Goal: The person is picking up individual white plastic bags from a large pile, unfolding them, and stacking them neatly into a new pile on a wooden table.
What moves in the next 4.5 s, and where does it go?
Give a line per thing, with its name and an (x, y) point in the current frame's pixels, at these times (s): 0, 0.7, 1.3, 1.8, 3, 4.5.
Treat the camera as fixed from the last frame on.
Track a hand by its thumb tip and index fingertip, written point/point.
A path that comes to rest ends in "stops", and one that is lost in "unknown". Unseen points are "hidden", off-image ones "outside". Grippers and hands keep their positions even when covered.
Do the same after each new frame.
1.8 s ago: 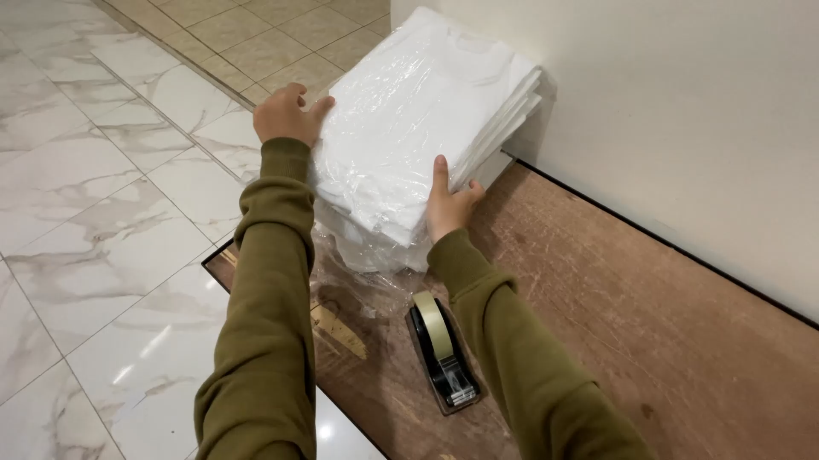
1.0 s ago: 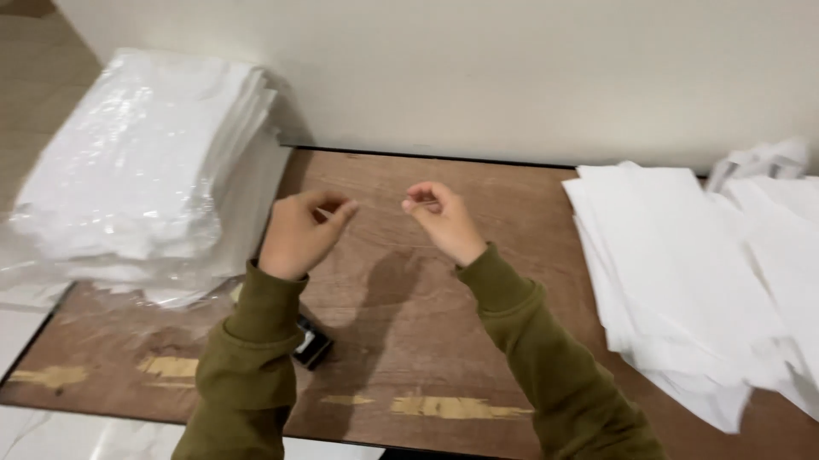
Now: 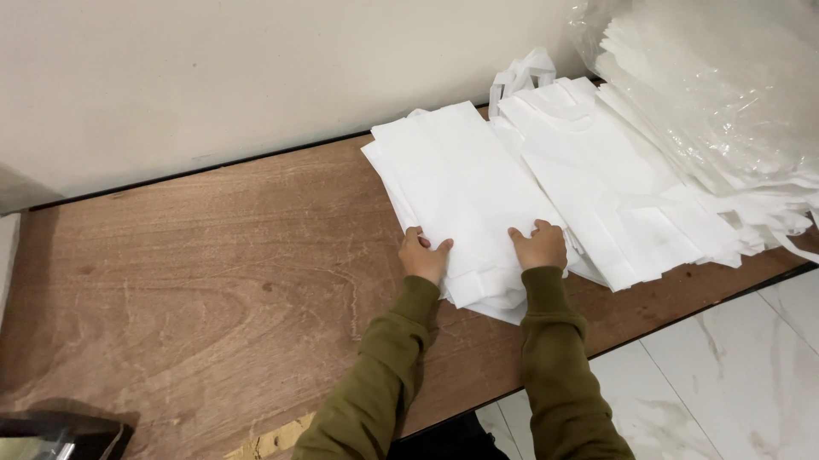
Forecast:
white bag with handles: (468, 198) (452, 194) (366, 149) (289, 249) (289, 259) (291, 250)
left hand: (449, 241)/(421, 232) (411, 243)/(397, 222) (308, 228)/(283, 203) (244, 327)/(218, 313) (230, 330)/(211, 314) (282, 284)/(279, 276)
right hand: (512, 232)/(538, 228) (503, 218)/(512, 214) (423, 211)/(432, 194) (340, 304)/(353, 296) (350, 304)/(373, 285) (389, 254)/(391, 247)

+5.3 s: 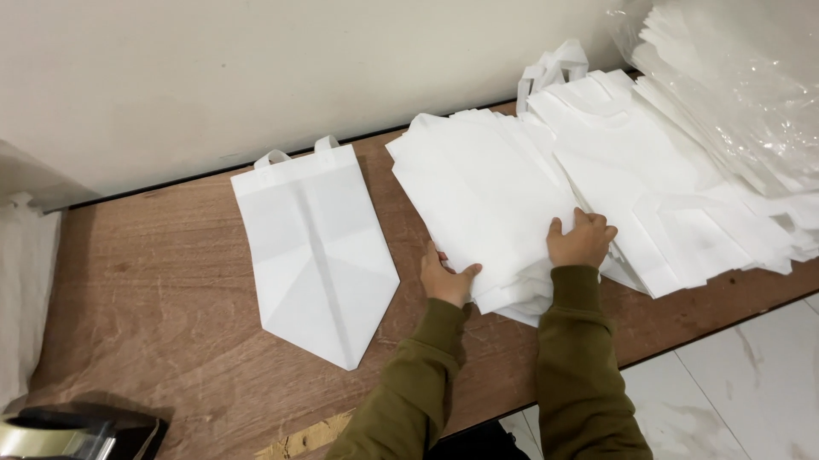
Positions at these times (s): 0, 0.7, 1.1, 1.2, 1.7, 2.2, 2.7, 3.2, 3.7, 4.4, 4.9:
white bag with handles: (486, 201) (489, 203) (488, 206) (490, 206) (493, 205) (487, 195) (415, 142) (262, 121) (284, 208) (294, 247) (297, 247)
left hand: (480, 263)/(430, 244) (470, 265)/(438, 246) (458, 264)/(443, 245) (460, 264)/(444, 245) (456, 266)/(442, 247) (450, 253)/(436, 232) (373, 230)/(354, 207) (213, 240)/(187, 224) (252, 298)/(229, 279) (258, 316)/(231, 304) (268, 316)/(249, 306)
right hand: (557, 223)/(577, 215) (566, 228)/(580, 221) (573, 237)/(582, 231) (574, 235)/(582, 230) (576, 232)/(581, 226) (573, 216)/(578, 212) (516, 198)/(523, 195) (383, 210)/(398, 215) (374, 264)/(386, 258) (378, 279)/(384, 273) (376, 283)/(382, 275)

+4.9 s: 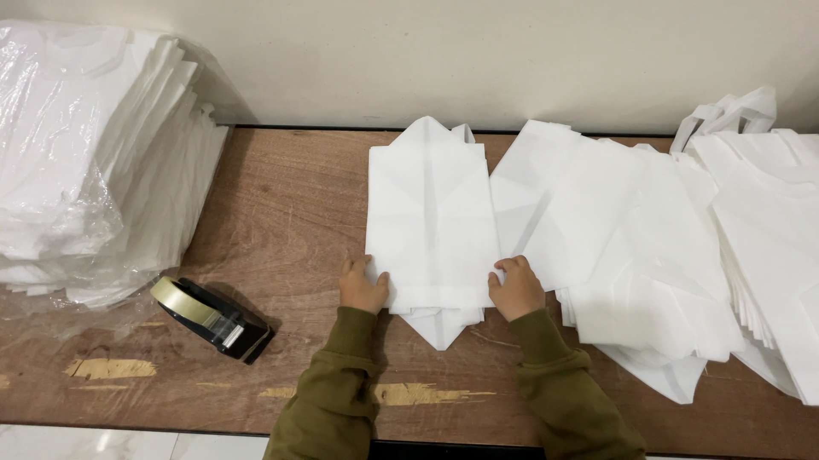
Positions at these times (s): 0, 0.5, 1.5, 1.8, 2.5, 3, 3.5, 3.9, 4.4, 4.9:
white bag with handles: (550, 207) (550, 207) (570, 206) (576, 206) (646, 195) (619, 195) (538, 167) (447, 190) (432, 230) (428, 227)
left hand: (384, 272)/(369, 258) (386, 272)/(368, 257) (541, 290)/(538, 276) (561, 284)/(568, 268) (558, 252)/(523, 236) (543, 254)/(521, 233) (461, 245)/(438, 217) (385, 256)/(360, 229) (385, 275)/(364, 249) (379, 268)/(364, 253)
right hand: (494, 276)/(498, 270) (495, 275)/(499, 268) (601, 255)/(619, 259) (608, 243)/(621, 249) (690, 246)/(709, 230) (680, 245)/(698, 226) (604, 240)/(620, 220) (508, 243)/(522, 221) (482, 263)/(500, 247) (480, 262)/(500, 248)

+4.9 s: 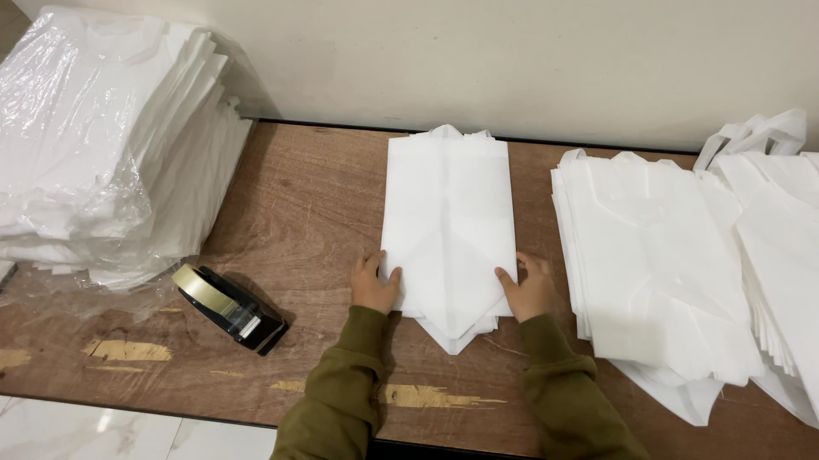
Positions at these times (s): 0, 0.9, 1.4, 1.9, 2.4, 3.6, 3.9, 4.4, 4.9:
left hand: (397, 269)/(383, 253) (401, 272)/(385, 256) (449, 263)/(435, 252) (624, 303)/(595, 284) (613, 305)/(589, 278) (610, 307)/(603, 272) (602, 305)/(598, 274) (592, 296)/(579, 264) (594, 290)/(585, 257)
right hand: (499, 269)/(519, 257) (505, 276)/(519, 263) (636, 272)/(641, 268) (739, 323)/(738, 324) (750, 333)/(758, 335) (748, 322)/(743, 329) (752, 321)/(760, 318) (718, 328)/(739, 319) (727, 317)/(738, 313)

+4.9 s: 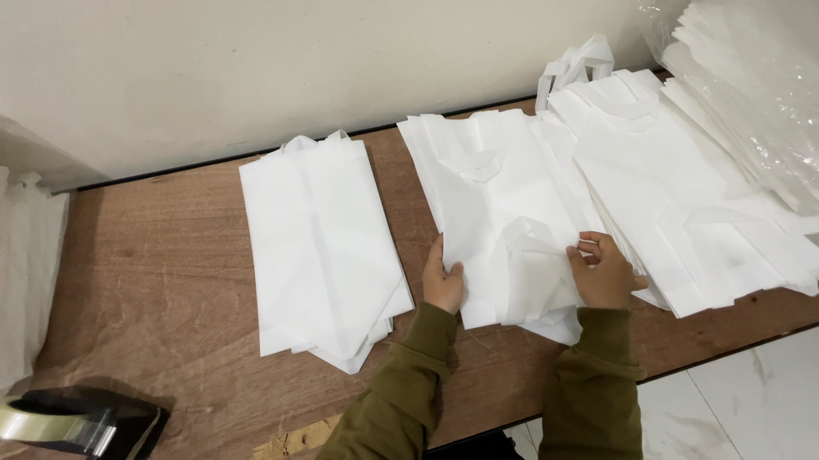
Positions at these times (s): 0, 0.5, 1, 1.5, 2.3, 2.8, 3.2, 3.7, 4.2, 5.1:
white bags with folded handles: (499, 204) (476, 170) (422, 143) (323, 236) (321, 250) stops
left hand: (458, 263)/(443, 233) (440, 252)/(424, 227) (393, 249)/(370, 222) (274, 303)/(255, 275) (251, 308)/(242, 297) (254, 309)/(251, 294) (253, 309)/(250, 294) (269, 310)/(264, 302) (269, 309)/(264, 302) (316, 291)/(305, 280)
right hand: (572, 249)/(581, 241) (572, 227)/(580, 215) (531, 211)/(540, 200) (400, 274)/(407, 263) (385, 283)/(398, 268) (391, 282)/(402, 263) (387, 284)/(400, 261) (382, 286)/(391, 266) (382, 286)/(391, 266) (430, 263)/(427, 257)

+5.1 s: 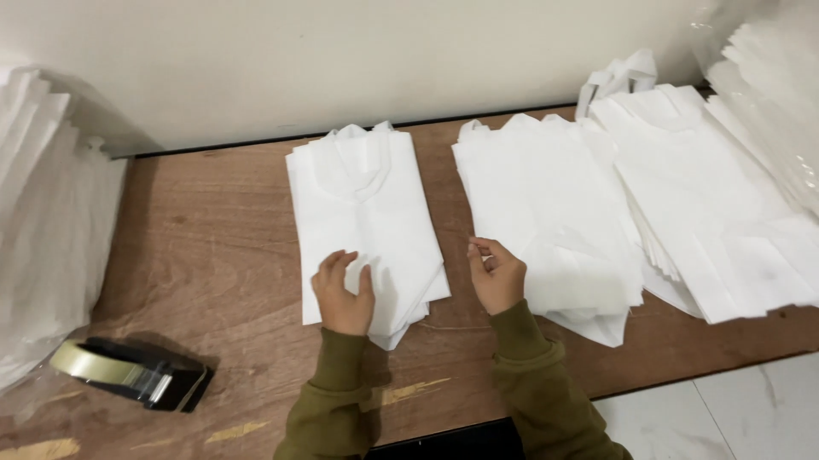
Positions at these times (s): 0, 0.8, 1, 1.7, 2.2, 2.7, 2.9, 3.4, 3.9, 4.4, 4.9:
white bag with folded handles: (548, 215) (548, 215) (548, 215) (543, 219) (536, 221) (541, 219) (540, 219) (540, 219) (512, 202) (375, 224) (361, 230)
left hand: (364, 266)/(355, 255) (508, 284)/(482, 272) (501, 279)/(482, 271) (487, 269)/(478, 260) (489, 277)/(473, 262) (490, 269)/(485, 246) (489, 272)/(484, 249) (479, 258)/(471, 235) (431, 225)/(415, 192) (302, 264)/(278, 230) (304, 287)/(293, 278)
right hand: (474, 249)/(471, 243) (615, 264)/(622, 266) (612, 264)/(621, 267) (621, 257)/(624, 257) (616, 259)/(616, 260) (630, 254)/(631, 252) (625, 257)/(626, 256) (626, 241)/(630, 242) (601, 198)/(607, 202) (459, 226)/(464, 228) (431, 259)/(437, 253)

